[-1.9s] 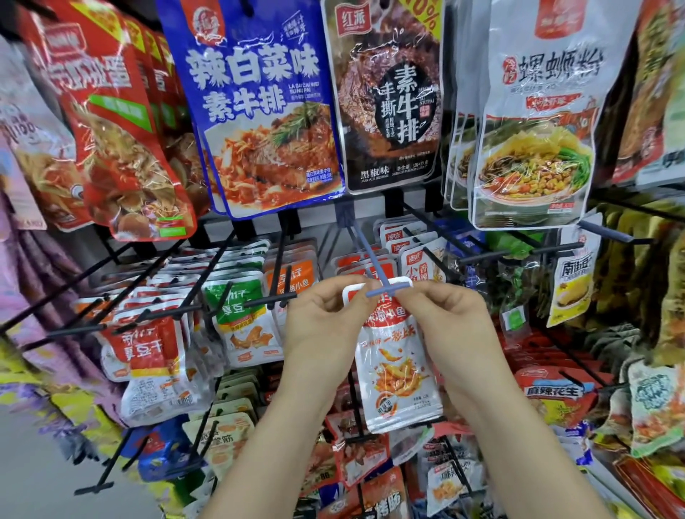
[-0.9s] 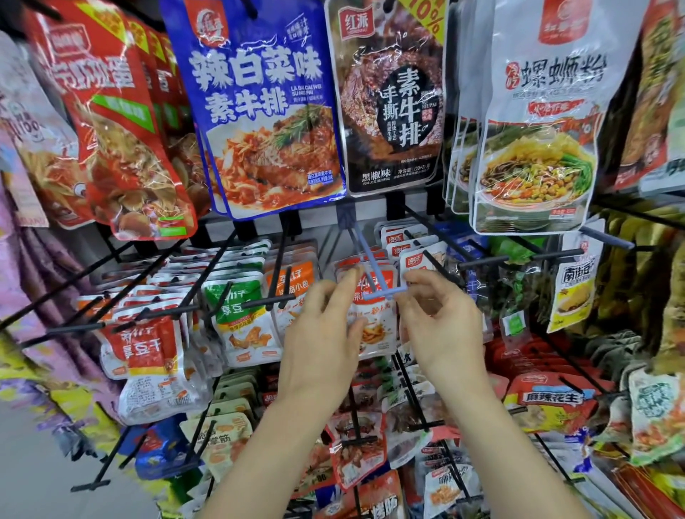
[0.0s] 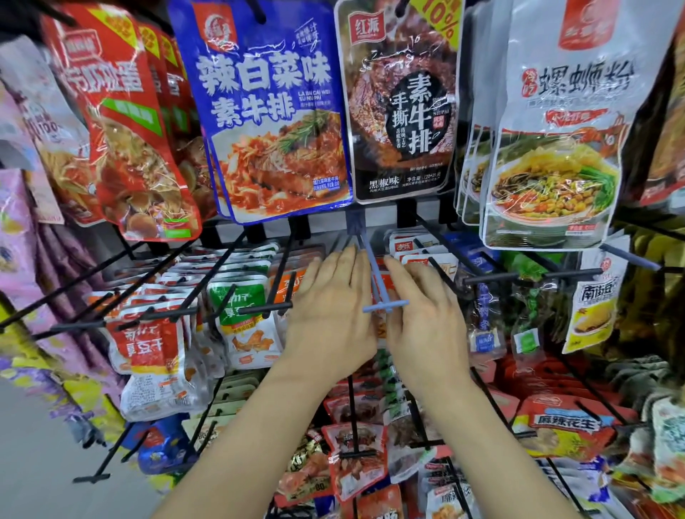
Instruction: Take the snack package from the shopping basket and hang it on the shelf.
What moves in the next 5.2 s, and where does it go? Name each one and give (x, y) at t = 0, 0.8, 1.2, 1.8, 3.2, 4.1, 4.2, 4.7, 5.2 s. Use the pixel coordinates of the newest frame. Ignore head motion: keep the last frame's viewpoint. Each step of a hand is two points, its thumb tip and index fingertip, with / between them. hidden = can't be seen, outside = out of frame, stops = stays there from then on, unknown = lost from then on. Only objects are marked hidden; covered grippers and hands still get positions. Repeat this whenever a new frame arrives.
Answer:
left hand: (378, 298)/(358, 279) (358, 335)/(353, 259) (355, 332)/(352, 265) (350, 339)/(347, 282) unknown
right hand: (394, 307)/(388, 261) (372, 327)/(374, 243) (377, 322)/(375, 250) (405, 337)/(391, 281) unknown

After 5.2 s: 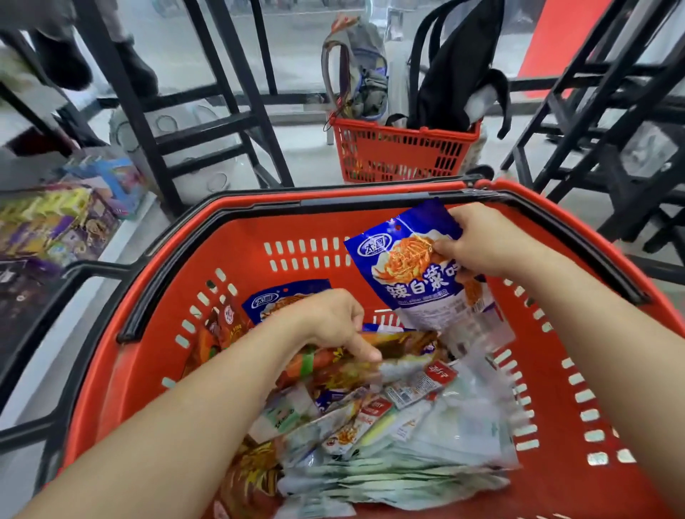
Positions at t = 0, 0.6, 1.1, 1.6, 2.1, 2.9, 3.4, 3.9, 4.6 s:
orange snack packet with yellow lettering: (348, 358) (246, 22) hidden hidden hidden hidden hidden hidden hidden

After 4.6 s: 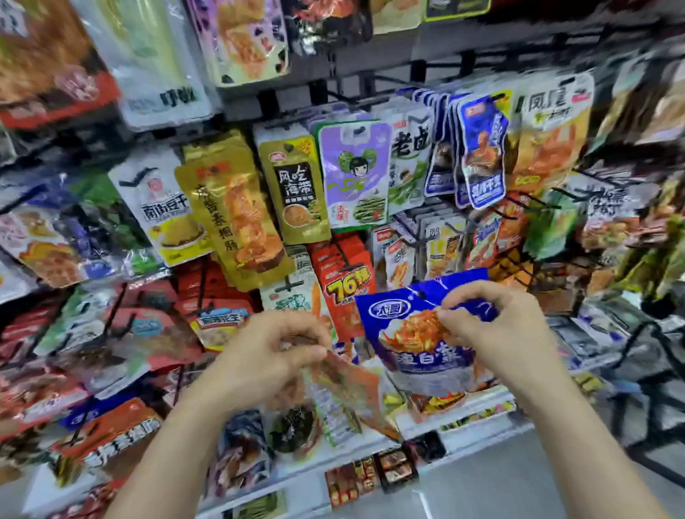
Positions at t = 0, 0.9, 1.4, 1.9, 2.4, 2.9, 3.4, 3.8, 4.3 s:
blue kimchi-flavor snack packet: (428, 337) (501, 338) (488, 368) (458, 349) (454, 347) (451, 353) (404, 363) (358, 373) (340, 364)
orange snack packet with yellow lettering: (348, 391) (449, 391) (436, 377) (419, 352) (411, 347) (390, 323) (395, 317) stops
left hand: (328, 346)/(330, 356) (450, 351)/(454, 358) (432, 338)/(433, 341) (416, 318)/(419, 318) (402, 313)/(406, 312) (382, 290)/(372, 286) (387, 361)/(388, 358) (350, 367)/(349, 363) (328, 354)/(334, 351)
right hand: (439, 310)/(442, 308) (505, 345)/(481, 347) (460, 360)/(463, 376) (442, 336)/(444, 354) (451, 344)/(443, 341) (458, 350)/(465, 326) (408, 358)/(406, 351) (352, 362)/(353, 361) (342, 354)/(342, 352)

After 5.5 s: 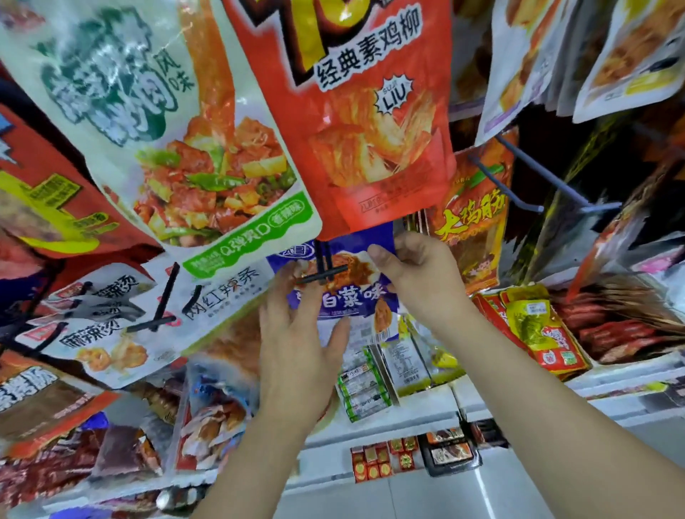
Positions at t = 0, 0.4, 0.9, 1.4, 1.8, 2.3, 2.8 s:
blue kimchi-flavor snack packet: (340, 287) (340, 264) (344, 269) hidden hidden hidden hidden
left hand: (344, 316)/(321, 272) (346, 285)/(327, 239) (424, 400)/(436, 370) outside outside outside outside
right hand: (363, 238)/(379, 259) (369, 211)/(379, 235) (519, 335)/(510, 341) outside unknown

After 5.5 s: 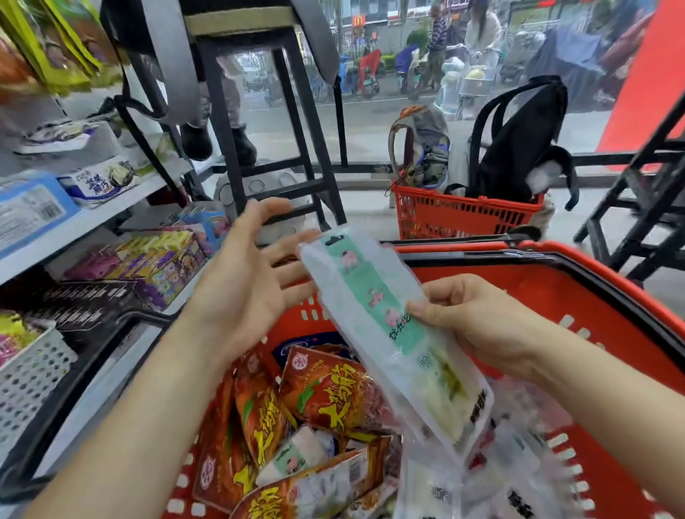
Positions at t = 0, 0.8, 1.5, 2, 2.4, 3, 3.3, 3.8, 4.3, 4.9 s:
translucent white packet with green label: (394, 326) (382, 274) (375, 242) (364, 251) (387, 247) (387, 224) (413, 127) hidden hidden hidden
translucent white packet with green label: (412, 358) (421, 343) (376, 302) (362, 312) (402, 312) (362, 284) (253, 131) hidden hidden hidden
translucent white packet with green label: (428, 375) (348, 334) (394, 356) (388, 354) (308, 389) (337, 335) (235, 187) hidden hidden hidden
left hand: (282, 199)/(308, 206) (325, 250)/(327, 262) (360, 263)/(373, 256) (382, 278)/(377, 276) (334, 338)/(340, 290) (340, 261)/(319, 279) (233, 147)/(212, 123) unknown
right hand: (407, 311)/(391, 318) (420, 306)/(405, 315) (388, 265)/(392, 284) (382, 274)/(365, 287) (408, 256)/(396, 272) (409, 236)/(389, 249) (394, 123)/(436, 130) unknown

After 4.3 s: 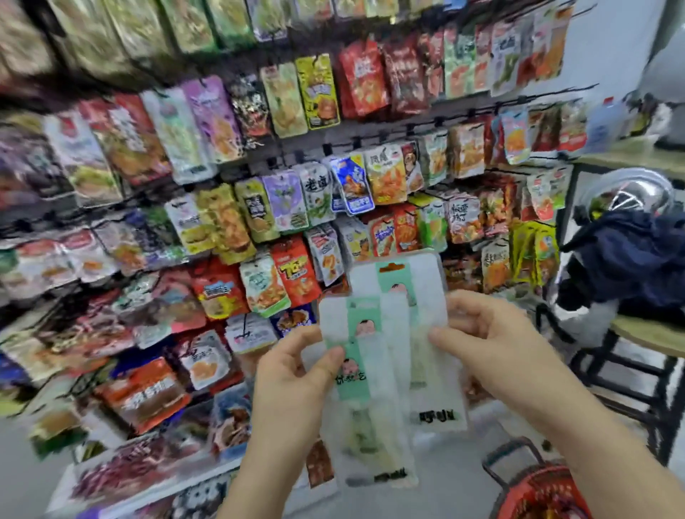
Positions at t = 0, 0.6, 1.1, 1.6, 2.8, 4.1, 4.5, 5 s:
translucent white packet with green label: (415, 337) (161, 278) (169, 173) (184, 133) (169, 135) hidden hidden hidden
translucent white packet with green label: (370, 375) (109, 301) (109, 208) (141, 145) (153, 130) (173, 140) (142, 106) hidden
translucent white packet with green label: (362, 412) (109, 327) (102, 232) (132, 166) (139, 161) (144, 184) (142, 163) (168, 128)
left hand: (341, 345)/(345, 332) (111, 280)/(107, 270) (104, 191)/(98, 180) (142, 122)/(136, 111) (134, 122)/(128, 87) (143, 138)/(148, 119) (131, 126)/(130, 124) (150, 91)/(132, 66)
right hand: (431, 327)/(413, 321) (131, 231)/(141, 253) (145, 114)/(147, 124) (164, 80)/(166, 96) (155, 82)/(160, 97) (171, 107)/(174, 108) (137, 116)/(139, 129) (163, 82)/(161, 94)

